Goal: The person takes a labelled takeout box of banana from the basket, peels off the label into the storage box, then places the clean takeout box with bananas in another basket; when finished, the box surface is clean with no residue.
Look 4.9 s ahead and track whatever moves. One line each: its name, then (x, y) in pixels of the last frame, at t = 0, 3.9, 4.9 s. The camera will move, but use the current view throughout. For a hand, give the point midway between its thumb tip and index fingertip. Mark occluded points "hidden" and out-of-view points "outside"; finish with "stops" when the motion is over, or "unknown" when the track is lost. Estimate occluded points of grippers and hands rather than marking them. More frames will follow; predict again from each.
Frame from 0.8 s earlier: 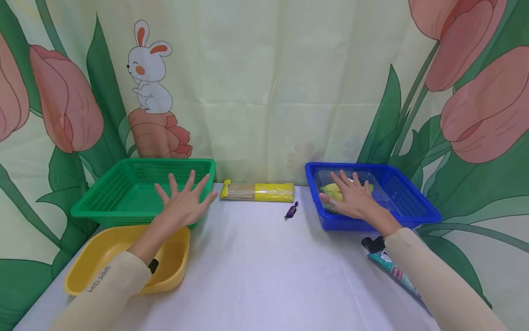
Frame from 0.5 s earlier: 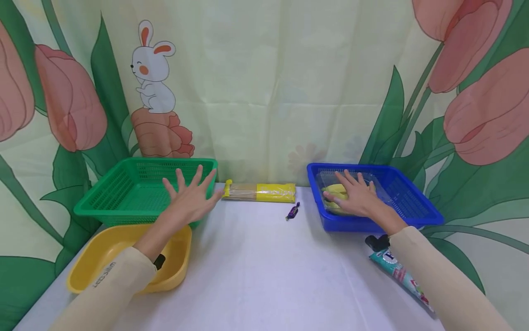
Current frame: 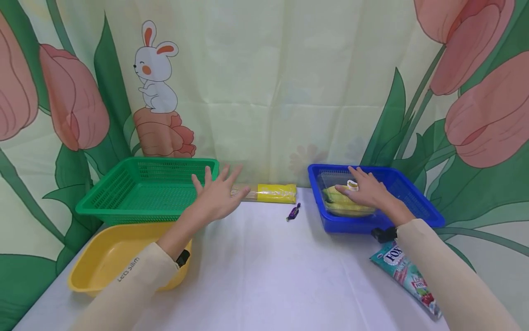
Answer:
clear plastic takeout box of bananas: (350, 198) (355, 188) (333, 177)
white sticker label with banana picture: (352, 185) (360, 175) (338, 163)
left hand: (247, 176) (318, 199) (299, 167)
right hand: (346, 177) (396, 179) (373, 166)

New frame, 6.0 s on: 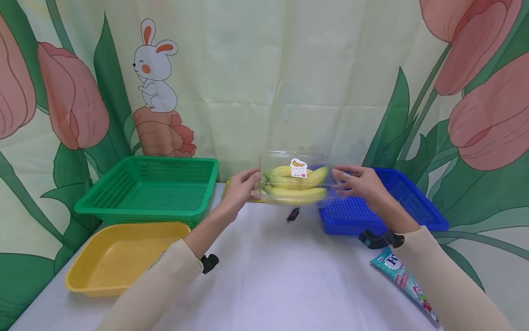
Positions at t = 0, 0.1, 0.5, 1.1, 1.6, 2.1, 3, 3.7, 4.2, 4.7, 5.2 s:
clear plastic takeout box of bananas: (296, 181) (291, 184) (278, 196) (268, 222) (268, 235) stops
white sticker label with banana picture: (298, 168) (294, 171) (279, 185) (269, 212) (269, 224) stops
left hand: (262, 171) (257, 173) (243, 187) (234, 213) (235, 224) (235, 228) (242, 224) (246, 228) stops
right hand: (337, 170) (332, 173) (318, 188) (307, 214) (306, 228) (306, 232) (307, 222) (281, 215) (268, 215) (266, 219) (267, 221)

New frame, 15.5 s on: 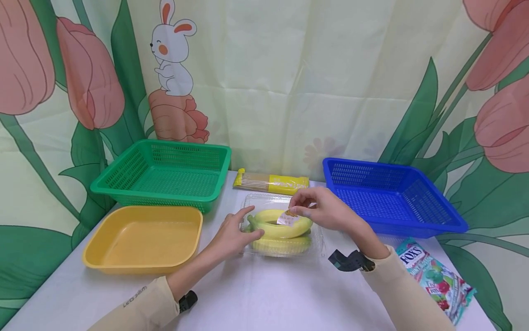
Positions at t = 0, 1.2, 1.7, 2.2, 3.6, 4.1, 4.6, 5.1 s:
white sticker label with banana picture: (288, 218) (277, 215) (259, 204) (235, 205) (205, 214) (189, 222) (170, 234) (167, 242)
left hand: (261, 220) (239, 214) (202, 208) (138, 202) (118, 222) (125, 225) stops
right hand: (294, 213) (283, 209) (267, 201) (241, 201) (210, 210) (192, 218) (175, 229) (169, 238)

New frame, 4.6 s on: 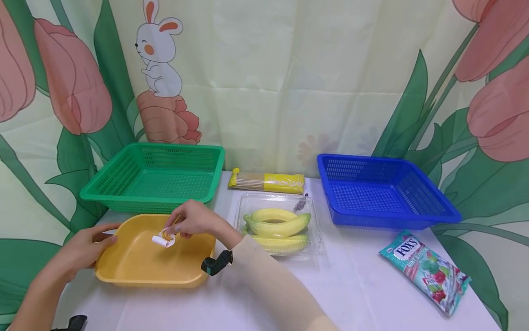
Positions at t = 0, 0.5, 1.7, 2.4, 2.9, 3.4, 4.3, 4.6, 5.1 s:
white sticker label with banana picture: (164, 239) (161, 247) (165, 249) (152, 245) stops
left hand: (118, 232) (117, 233) (117, 232) (106, 230) (100, 215) (166, 196) (235, 214) (241, 217) (242, 220)
right hand: (169, 233) (163, 242) (171, 238) (252, 200) (302, 208) (318, 213) (314, 216) stops

